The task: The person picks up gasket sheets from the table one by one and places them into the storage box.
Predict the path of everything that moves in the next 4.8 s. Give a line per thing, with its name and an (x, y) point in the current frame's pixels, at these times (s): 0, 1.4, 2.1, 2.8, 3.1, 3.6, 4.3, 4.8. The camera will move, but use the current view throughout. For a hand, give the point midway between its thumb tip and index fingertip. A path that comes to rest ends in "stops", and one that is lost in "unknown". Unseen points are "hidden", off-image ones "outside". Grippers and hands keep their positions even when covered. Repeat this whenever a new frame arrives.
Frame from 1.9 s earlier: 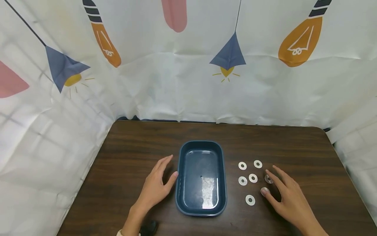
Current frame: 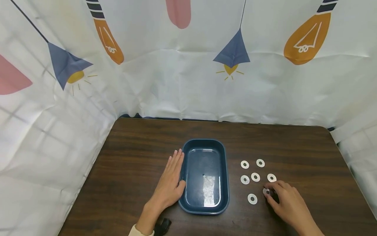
white ring gasket: (267, 192) (266, 191) (266, 191) (266, 190) (266, 190) (264, 190) (260, 187) (256, 181)
right hand: (262, 194) (263, 195) (262, 195) (262, 194) (262, 195) (261, 194) (258, 190) (252, 184)

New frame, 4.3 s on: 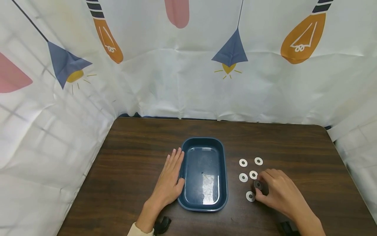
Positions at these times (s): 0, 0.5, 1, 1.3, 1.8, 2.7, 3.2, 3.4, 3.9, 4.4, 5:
white ring gasket: (258, 185) (254, 178) (248, 176) (243, 174) (234, 172) (222, 168) (217, 166) (213, 165) (204, 163) (203, 167) (203, 167)
right hand: (256, 188) (250, 182) (243, 178) (239, 177) (229, 174) (216, 172) (210, 169) (207, 168) (196, 166) (195, 164) (210, 162)

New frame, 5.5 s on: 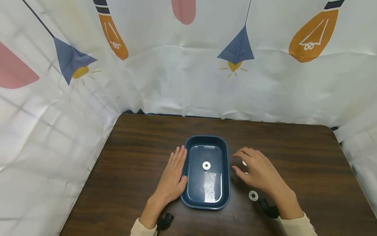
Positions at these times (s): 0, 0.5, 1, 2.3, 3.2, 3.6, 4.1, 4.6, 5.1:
right hand: (229, 164) (242, 178) (245, 193) (249, 199) (249, 197) (249, 196) (249, 196) (248, 197) (246, 196)

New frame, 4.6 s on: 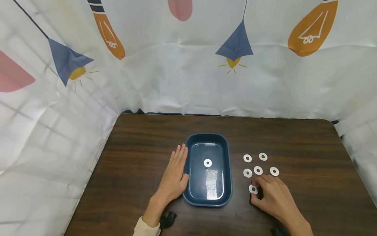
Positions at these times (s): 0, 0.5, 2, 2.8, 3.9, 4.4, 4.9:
white ring gasket: (253, 189) (251, 189) (250, 182) (250, 178) (236, 166) (227, 159) (220, 156)
right hand: (250, 194) (248, 193) (247, 185) (247, 181) (232, 168) (224, 161) (216, 158)

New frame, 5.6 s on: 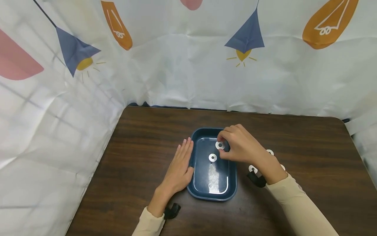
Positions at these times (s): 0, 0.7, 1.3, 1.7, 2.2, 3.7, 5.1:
white ring gasket: (220, 145) (210, 145) (208, 150) stops
right hand: (215, 148) (205, 148) (204, 143) (207, 144) (216, 146) (249, 169) (251, 171)

